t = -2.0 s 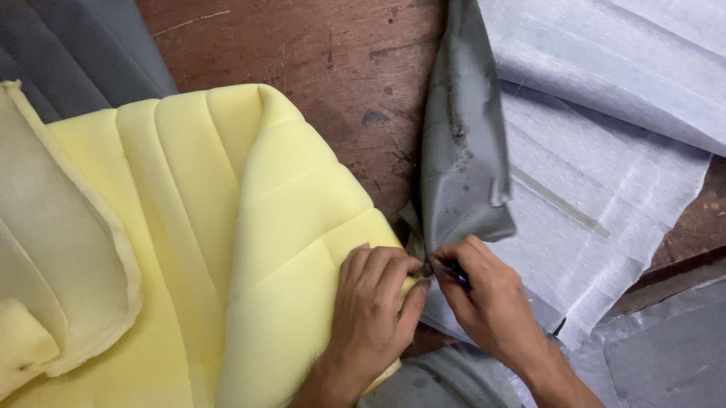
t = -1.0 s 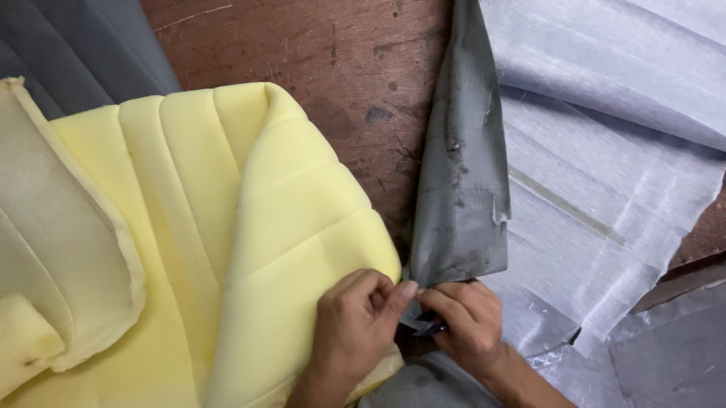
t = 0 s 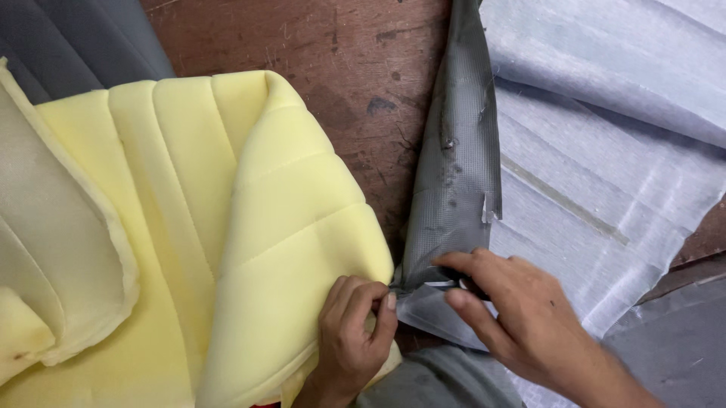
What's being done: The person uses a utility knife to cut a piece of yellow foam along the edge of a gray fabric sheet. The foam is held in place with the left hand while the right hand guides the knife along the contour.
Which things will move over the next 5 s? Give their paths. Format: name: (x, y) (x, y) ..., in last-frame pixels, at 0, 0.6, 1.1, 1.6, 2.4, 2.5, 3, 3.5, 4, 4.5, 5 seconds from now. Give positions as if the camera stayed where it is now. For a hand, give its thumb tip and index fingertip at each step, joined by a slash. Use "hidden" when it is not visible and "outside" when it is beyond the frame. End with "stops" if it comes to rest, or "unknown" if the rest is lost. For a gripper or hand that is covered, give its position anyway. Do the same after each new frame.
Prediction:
yellow quilted foam pad: (226, 240) (224, 246) (220, 250) (217, 256) (221, 256) (221, 255) (220, 254) (221, 254) (222, 249) stops
black thread snips: (459, 282) hidden hidden (440, 295) (427, 252) (430, 245) (437, 280) (450, 277) (454, 276) (438, 310) (438, 306)
left hand: (389, 295)/(384, 297) (393, 302)/(387, 302) (392, 303)/(386, 302) (389, 301)/(383, 300) (386, 273)/(378, 266) (386, 268)/(379, 269) (381, 268)/(376, 268) (398, 278)/(387, 266) (400, 272)/(388, 272) (414, 276)/(400, 273) (409, 277)/(399, 274)
right hand: (451, 300)/(448, 268) (440, 299)/(416, 279) (435, 296)/(415, 278) (423, 319)/(407, 274) (414, 266)/(404, 251) (416, 258)/(410, 245) (406, 284)/(411, 256) (424, 272)/(420, 262) (468, 287)/(435, 263) (445, 286)/(420, 315) (441, 282)/(421, 311)

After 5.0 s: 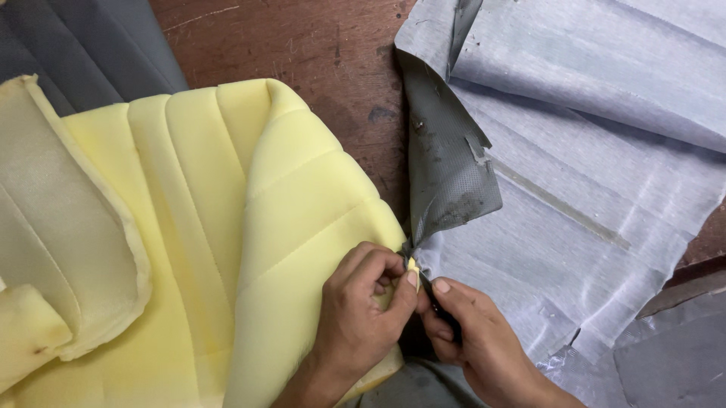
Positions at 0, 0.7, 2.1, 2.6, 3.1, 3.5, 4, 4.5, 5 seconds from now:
yellow quilted foam pad: (231, 246) (231, 246) (227, 253) (226, 248) (228, 240) (229, 238) (231, 240) (221, 242) (205, 248)
black thread snips: (439, 306) (434, 305) (450, 262) (440, 295) (423, 296) (426, 297) (437, 290) (434, 269) (512, 216)
left hand: (409, 276)/(399, 273) (402, 275)/(397, 270) (390, 275)/(384, 260) (392, 264)/(386, 256) (404, 264)/(395, 256) (404, 269)/(396, 264) (389, 265)/(384, 258) (363, 261)/(359, 256) (310, 251)/(306, 247)
right hand: (441, 282)/(422, 311) (439, 285)/(415, 306) (421, 265)/(413, 257) (450, 268)/(414, 294) (433, 275)/(405, 298) (431, 272)/(411, 297) (443, 280)/(423, 292) (422, 273)/(420, 257) (482, 220)/(481, 225)

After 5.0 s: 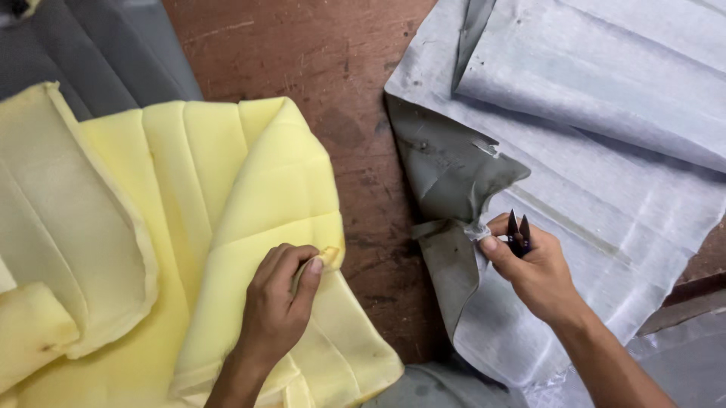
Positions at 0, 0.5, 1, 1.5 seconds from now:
yellow quilted foam pad: (221, 253) (180, 269) (146, 307) (154, 338)
gray fabric sheet with pale backing: (571, 175) (581, 144) (616, 206) (602, 271)
black thread snips: (518, 237) (667, 172) (503, 221) hidden
left hand: (318, 261)/(315, 258) (160, 299)/(144, 282) (63, 342)/outside (350, 305)/(291, 278)
right hand: (488, 240)/(488, 245) (612, 174)/(607, 184) (487, 219)/(489, 195) outside/(424, 371)

